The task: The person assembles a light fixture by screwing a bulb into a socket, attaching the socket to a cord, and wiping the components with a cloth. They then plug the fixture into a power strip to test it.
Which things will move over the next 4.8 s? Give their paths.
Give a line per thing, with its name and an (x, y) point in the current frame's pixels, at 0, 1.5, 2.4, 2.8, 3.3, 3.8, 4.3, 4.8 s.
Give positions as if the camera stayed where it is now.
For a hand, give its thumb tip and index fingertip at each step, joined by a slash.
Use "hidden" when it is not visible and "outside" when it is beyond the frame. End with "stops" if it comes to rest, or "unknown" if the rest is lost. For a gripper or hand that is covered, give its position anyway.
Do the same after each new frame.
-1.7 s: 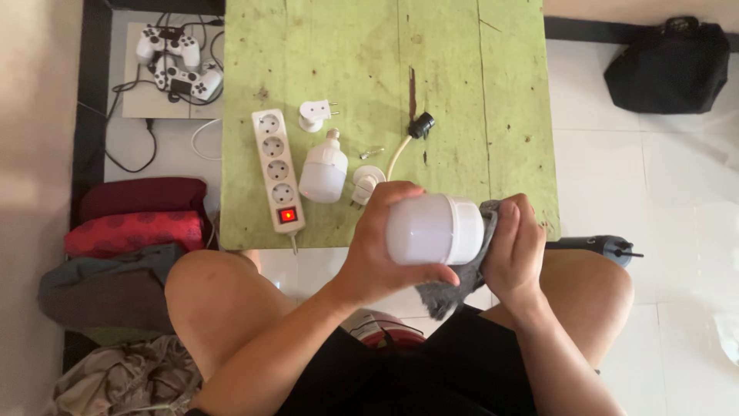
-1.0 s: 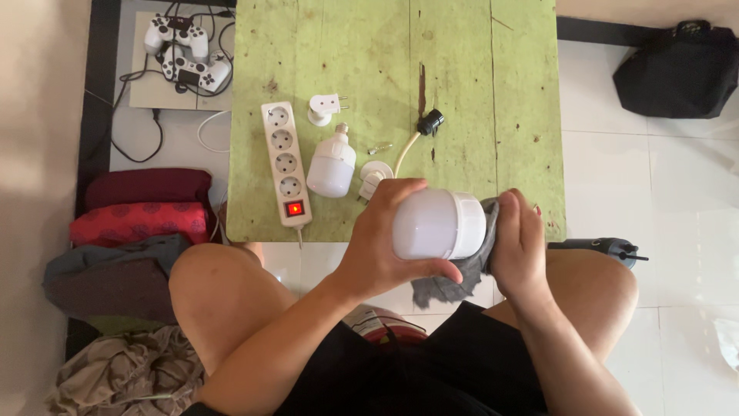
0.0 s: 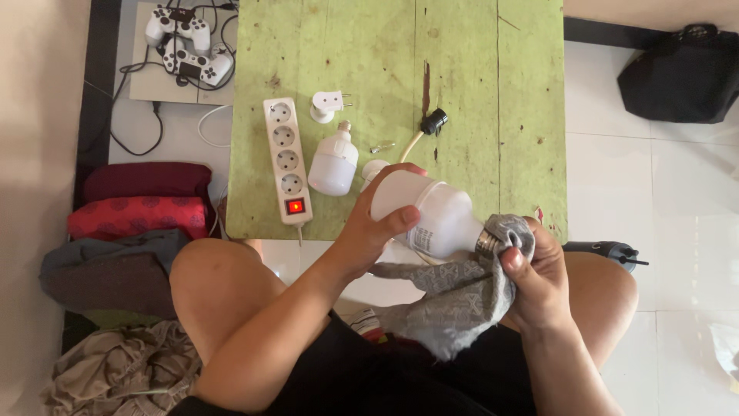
large white LED bulb: (430, 216) (421, 232) (438, 235) (414, 200) (427, 204) (420, 205) (421, 186) (558, 149)
grey cloth: (465, 295) (503, 278) (500, 267) (422, 253) (458, 262) (478, 240) (518, 144) (506, 146)
left hand: (416, 211)/(419, 177) (388, 181)/(444, 198) (406, 189)/(452, 210) (421, 212)/(409, 175) (447, 237)/(411, 173) (427, 211)/(399, 162) (450, 202)/(404, 153) (432, 141)/(414, 105)
right hand: (519, 255)/(500, 234) (500, 286)/(526, 282) (472, 275)/(497, 290) (476, 231)/(490, 215) (478, 216)/(478, 189) (517, 195)/(526, 208) (482, 184)/(504, 156) (552, 161)/(578, 132)

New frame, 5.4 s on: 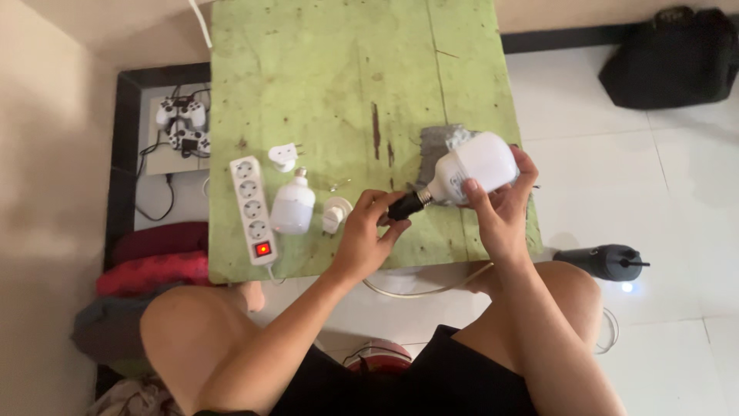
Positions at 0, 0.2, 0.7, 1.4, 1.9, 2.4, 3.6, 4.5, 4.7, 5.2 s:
large white LED bulb: (475, 169) (445, 188) (418, 231) (416, 247) (427, 225) (383, 204) (386, 195) (396, 173) (392, 173) (410, 181)
black socket with cord: (405, 206) (386, 221) (369, 251) (352, 253) hidden hidden (360, 237) (379, 214) (376, 213) (386, 217)
left hand: (409, 223)/(405, 193) (392, 236)/(389, 207) (379, 264)/(375, 235) (356, 264)/(358, 239) unknown
right hand: (473, 183)/(513, 151) (454, 207)/(485, 168) (452, 237)/(456, 201) (435, 250)/(450, 222) (415, 250)/(423, 213) (394, 231)/(390, 192) (400, 220)/(418, 170) (404, 179)/(426, 157) (400, 184)/(423, 155) (420, 194)/(446, 166)

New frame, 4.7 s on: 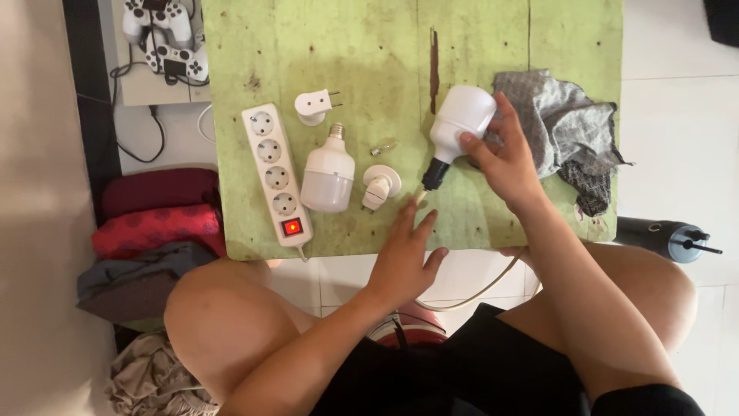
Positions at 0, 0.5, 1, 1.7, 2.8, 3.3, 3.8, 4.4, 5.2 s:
large white LED bulb: (462, 122) (485, 135) stops
plug-in lamp socket with disc collar: (380, 185) (380, 185) (380, 185) (380, 185) (312, 190) (370, 171) (389, 178) (401, 177) (387, 166)
small clear bulb: (383, 147) (383, 147) (383, 147) (383, 147) (383, 147) (445, 143) (430, 167) (420, 173) (422, 169)
left hand: (445, 250)/(434, 210) (443, 253)/(435, 216) (361, 182)/(356, 176) (339, 185)/(324, 176) (277, 188)/(292, 168) (341, 130)/(365, 140) (366, 142)/(380, 152) (376, 136)/(396, 150) (391, 145)/(392, 150)
right hand: (468, 136)/(500, 95) (492, 151)/(529, 112) (536, 151)/(545, 142) (411, 204)/(409, 174) (398, 176)/(384, 146) (440, 153)/(438, 123) (428, 182)/(448, 154) (417, 197)/(436, 164) (422, 186)/(435, 154)

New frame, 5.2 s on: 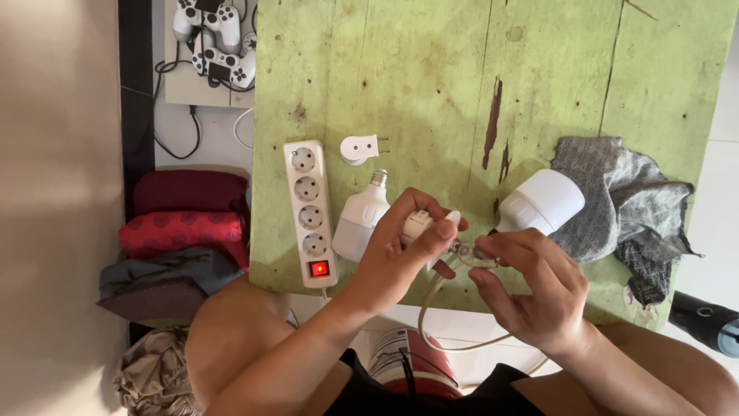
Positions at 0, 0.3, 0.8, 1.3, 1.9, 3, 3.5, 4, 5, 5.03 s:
plug-in lamp socket with disc collar: (432, 232) (427, 229) (417, 222) (425, 213) (444, 227) (457, 221) (454, 219) (478, 211) (493, 256) (493, 256)
small clear bulb: (476, 254) (471, 246) (474, 238) (481, 234) (493, 241) (507, 235) (505, 234) (532, 219) hidden hidden
left hand: (444, 225)/(441, 221) (433, 216)/(450, 200) (428, 211)/(444, 194) (445, 229)/(452, 192) (480, 286)/(472, 198) (468, 254)/(468, 206) (468, 251)/(465, 204) (465, 247)/(477, 188) (478, 299)/(492, 246) (477, 302)/(490, 247)
right hand: (471, 268)/(492, 242) (473, 260)/(487, 237) (470, 252)/(487, 221) (489, 249)/(504, 221) (486, 254)/(501, 226) (500, 246)/(513, 218) (493, 248)/(507, 218) (528, 233)/(534, 195) (487, 273)/(531, 232) (486, 275)/(529, 231)

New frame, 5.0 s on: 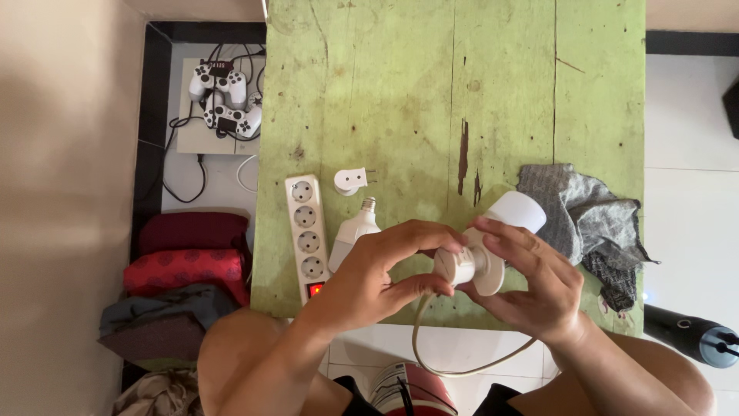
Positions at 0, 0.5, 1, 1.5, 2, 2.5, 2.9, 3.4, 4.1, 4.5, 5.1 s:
plug-in lamp socket with disc collar: (469, 263) (469, 286) (467, 294) (463, 266) (469, 263) (469, 255) (469, 257) (468, 257) (477, 268) (477, 274) (473, 269)
small clear bulb: hidden hidden hidden (456, 223) (463, 224) (476, 222) (476, 221) (480, 221) (485, 237) (485, 248) (478, 238)
left hand: (450, 296)/(457, 246) (447, 317)/(453, 264) (450, 326)/(453, 282) (474, 314)/(451, 263) (471, 300)/(466, 266) (453, 270)/(456, 263) (456, 276)/(458, 260) (451, 273)/(450, 263) (473, 295)/(471, 295) (470, 309)/(484, 312) (464, 292)/(467, 300)
right hand: (462, 278)/(490, 233) (452, 314)/(486, 243) (453, 318)/(482, 248) (450, 304)/(486, 260) (456, 295)/(489, 270) (485, 286)/(495, 243) (480, 287)/(501, 242) (481, 287)/(499, 221) (478, 298)/(506, 235) (478, 313)/(514, 245) (485, 304)/(511, 243)

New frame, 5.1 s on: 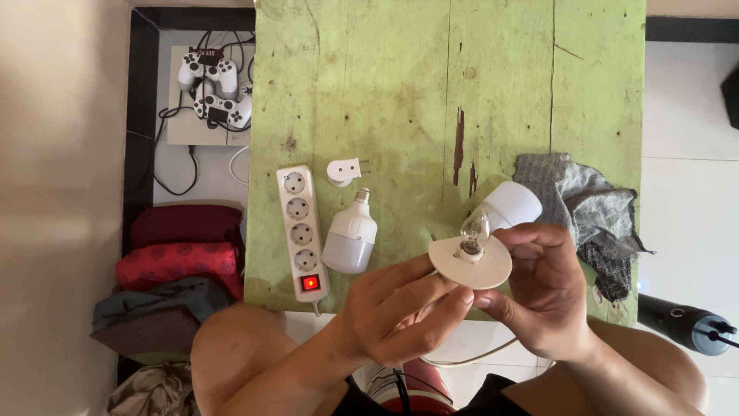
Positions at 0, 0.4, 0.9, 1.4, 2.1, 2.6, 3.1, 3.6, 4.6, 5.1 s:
plug-in lamp socket with disc collar: (470, 262) (454, 241) (462, 243) (461, 242) (427, 210) (424, 203) (424, 211) (424, 211) (424, 211) hidden
small clear bulb: (475, 231) (459, 190) (508, 246) (505, 243) (437, 208) (433, 201) (429, 208) hidden hidden hidden
smaller white LED bulb: (350, 236) (350, 236) (350, 236) (350, 236) (350, 236) (350, 236) (360, 231) (419, 238) (469, 232) (457, 240)
white plug-in socket adapter: (343, 171) (343, 171) (343, 171) (343, 171) (343, 171) (343, 171) (343, 171) (343, 171) (383, 170) (389, 184)
left hand: (460, 285)/(464, 293) (456, 276)/(435, 240) (421, 246)/(433, 217) (444, 270)/(447, 230) (374, 189)/(360, 165) (369, 210)/(347, 183) (386, 240)/(361, 189) (433, 239)/(379, 165) (368, 177)/(375, 144) (375, 193)/(377, 145)
right hand: (481, 298)/(508, 236) (485, 287)/(514, 224) (492, 262)/(509, 211) (493, 257)/(500, 225) (431, 220)/(437, 202) (431, 218)/(434, 195) (451, 235)/(457, 212) (431, 268)/(460, 198) (463, 264)/(500, 186) (464, 267)/(503, 198)

